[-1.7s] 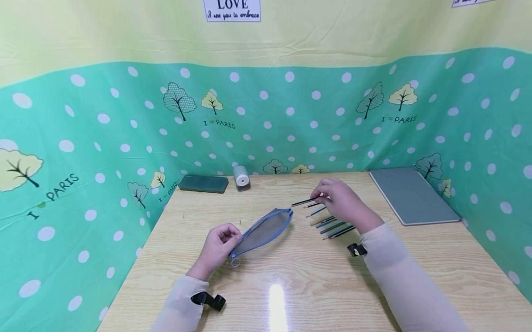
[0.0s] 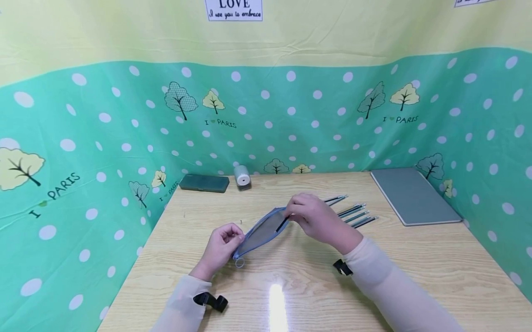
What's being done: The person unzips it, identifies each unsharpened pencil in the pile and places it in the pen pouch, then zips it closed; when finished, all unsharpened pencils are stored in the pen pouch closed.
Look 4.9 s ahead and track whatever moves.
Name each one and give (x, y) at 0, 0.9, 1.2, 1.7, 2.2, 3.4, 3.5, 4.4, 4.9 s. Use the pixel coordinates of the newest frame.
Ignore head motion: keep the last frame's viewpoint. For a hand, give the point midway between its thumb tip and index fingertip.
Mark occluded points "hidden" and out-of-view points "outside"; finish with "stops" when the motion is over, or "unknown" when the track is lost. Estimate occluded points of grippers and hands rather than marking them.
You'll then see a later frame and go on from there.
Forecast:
black unsharpened pencil: (286, 219) (276, 229) (272, 232) (268, 234) (262, 238) (259, 230) (259, 230) (264, 225) (265, 224)
right hand: (284, 220) (274, 231) (270, 233) (266, 235) (263, 237) (264, 235) (264, 234) (282, 212) (302, 197)

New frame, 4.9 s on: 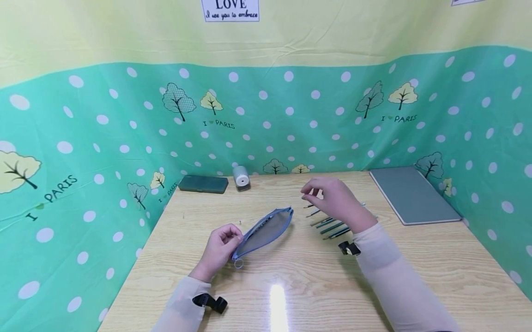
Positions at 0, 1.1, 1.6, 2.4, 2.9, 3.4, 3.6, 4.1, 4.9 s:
yellow unsharpened pencil: (325, 219) (325, 219) (325, 219) (325, 219) (325, 219) (335, 214) (334, 213) (332, 212) (330, 207)
right hand: (300, 197) (324, 186) (327, 187) (331, 204) (335, 210) (335, 208) (336, 209) (335, 211) (336, 205)

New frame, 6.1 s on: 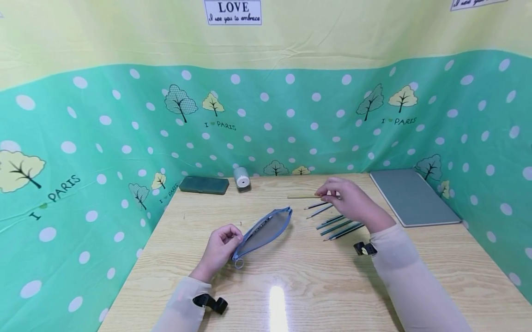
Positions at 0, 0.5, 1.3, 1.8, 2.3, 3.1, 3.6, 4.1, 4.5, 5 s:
yellow unsharpened pencil: (313, 196) (310, 200) (302, 206) (293, 214) (283, 217) (277, 225) (276, 228) (271, 233) (265, 237) (262, 239)
right hand: (317, 198) (312, 203) (301, 208) (293, 215) (283, 218) (277, 226) (276, 229) (272, 233) (267, 236) (264, 237)

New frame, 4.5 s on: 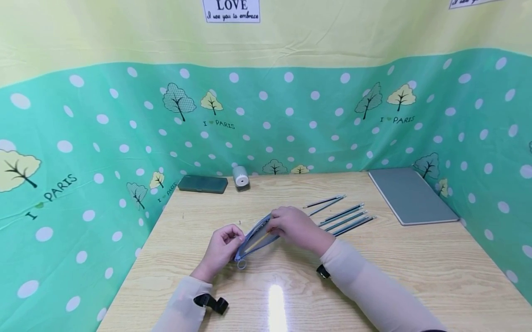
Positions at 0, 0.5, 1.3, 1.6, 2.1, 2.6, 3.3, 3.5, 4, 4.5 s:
yellow unsharpened pencil: (264, 236) (261, 238) (261, 232) (261, 229) stops
right hand: (266, 235) (263, 236) (263, 237) (265, 236) (267, 233) (280, 226) (313, 213) (318, 209) (334, 199) (341, 196)

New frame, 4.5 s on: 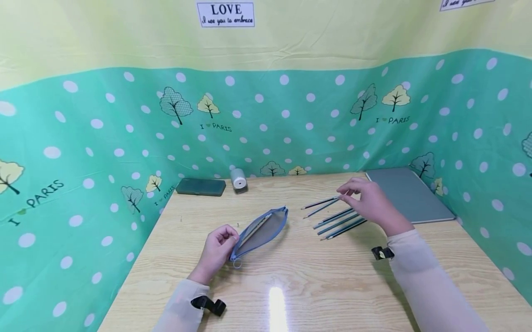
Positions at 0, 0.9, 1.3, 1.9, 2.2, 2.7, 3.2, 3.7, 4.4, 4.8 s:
teal unsharpened pencil: (335, 218) (335, 218) (335, 218) (335, 217) (334, 216) (334, 217) (332, 214) (324, 205) (322, 204) (317, 205)
right hand: (337, 196) (339, 206) (340, 213) (339, 217) (338, 218) (338, 219) (336, 215) (328, 209) (324, 207) (321, 207)

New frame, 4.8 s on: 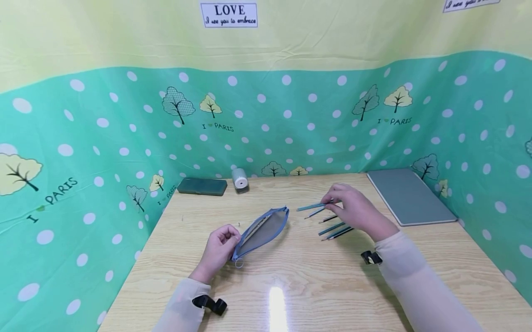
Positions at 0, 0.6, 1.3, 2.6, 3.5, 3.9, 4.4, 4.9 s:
teal unsharpened pencil: (321, 205) (315, 211) (300, 211) (284, 220) (274, 230) (270, 234) (264, 236) (259, 236)
right hand: (322, 207) (314, 211) (299, 213) (283, 220) (273, 228) (269, 232) (263, 233) (260, 232)

